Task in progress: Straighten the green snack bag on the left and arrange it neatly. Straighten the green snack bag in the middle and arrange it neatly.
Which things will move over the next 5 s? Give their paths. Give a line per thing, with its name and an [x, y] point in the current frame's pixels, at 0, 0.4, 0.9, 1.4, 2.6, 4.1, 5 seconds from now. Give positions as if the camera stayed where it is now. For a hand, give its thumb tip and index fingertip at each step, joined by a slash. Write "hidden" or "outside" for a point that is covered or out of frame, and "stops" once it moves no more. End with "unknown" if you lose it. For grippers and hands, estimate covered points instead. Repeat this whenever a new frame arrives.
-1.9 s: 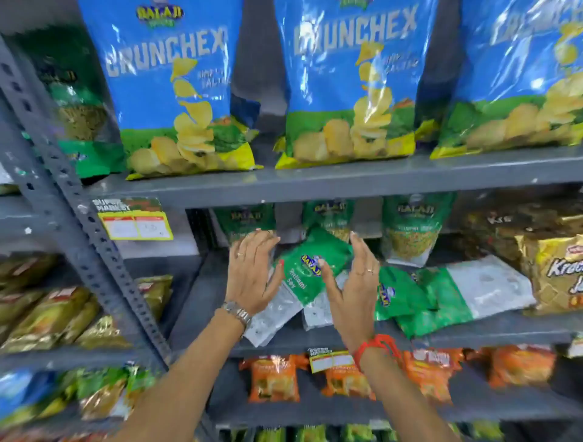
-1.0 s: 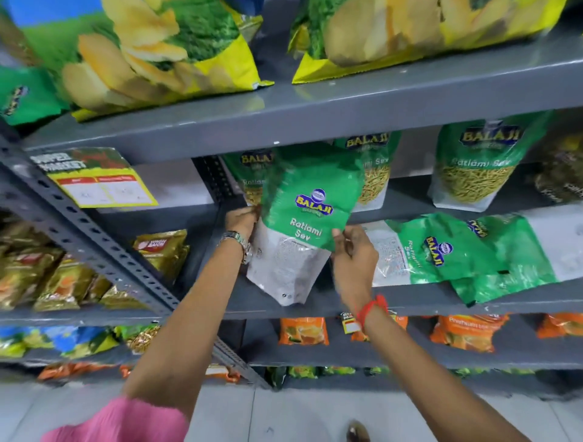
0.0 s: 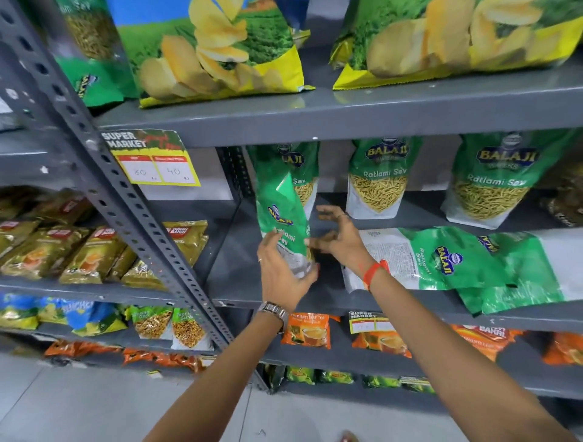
green Balaji Ratlami Sev pouch: [285, 223] [273, 217] [276, 211] [272, 210] [262, 233] stops
green Balaji Ratlami Sev pouch: [426, 260] [426, 260] [426, 260] [426, 260] [415, 257] [407, 204] [411, 210]
left hand: [314, 265]/[281, 234] [252, 250]/[260, 233] [242, 213]/[254, 202] [236, 206]/[241, 207] [363, 271]/[357, 251] [364, 192]/[365, 190] [440, 248]/[408, 215]
right hand: [305, 243]/[316, 213] [316, 208]/[316, 196] [318, 203]/[314, 204] [317, 210]/[307, 209] [425, 279]/[446, 291] [472, 190]/[471, 195] [441, 234]/[447, 213]

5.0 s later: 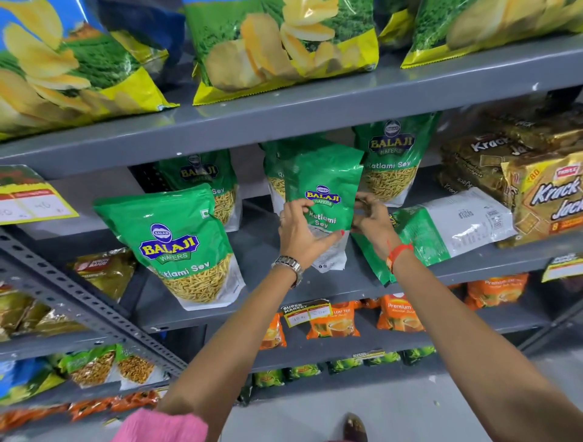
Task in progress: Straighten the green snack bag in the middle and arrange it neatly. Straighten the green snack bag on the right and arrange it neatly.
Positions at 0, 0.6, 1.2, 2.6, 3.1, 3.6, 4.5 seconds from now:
green Balaji Ratlami Sev pouch: [321, 202] [293, 206] [296, 200] [305, 220] stops
green Balaji Ratlami Sev pouch: [439, 232] [439, 232] [439, 232] [418, 240] [421, 239] [422, 192] [425, 190]
left hand: [341, 232]/[312, 207] [268, 232]/[267, 217] [259, 203]/[273, 201] unknown
right hand: [345, 220]/[349, 200] [329, 192]/[334, 183] [332, 183]/[324, 186] [408, 203]/[402, 203] unknown

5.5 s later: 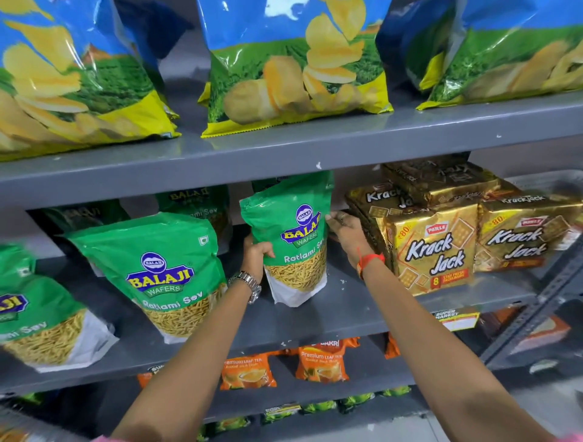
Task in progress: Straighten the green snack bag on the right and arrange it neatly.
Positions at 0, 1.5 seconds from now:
green Balaji Ratlami Sev pouch: [293, 237] [305, 258]
left hand: [275, 254]/[279, 241] [267, 263]/[239, 235]
right hand: [326, 220]/[320, 219] [343, 250]/[364, 231]

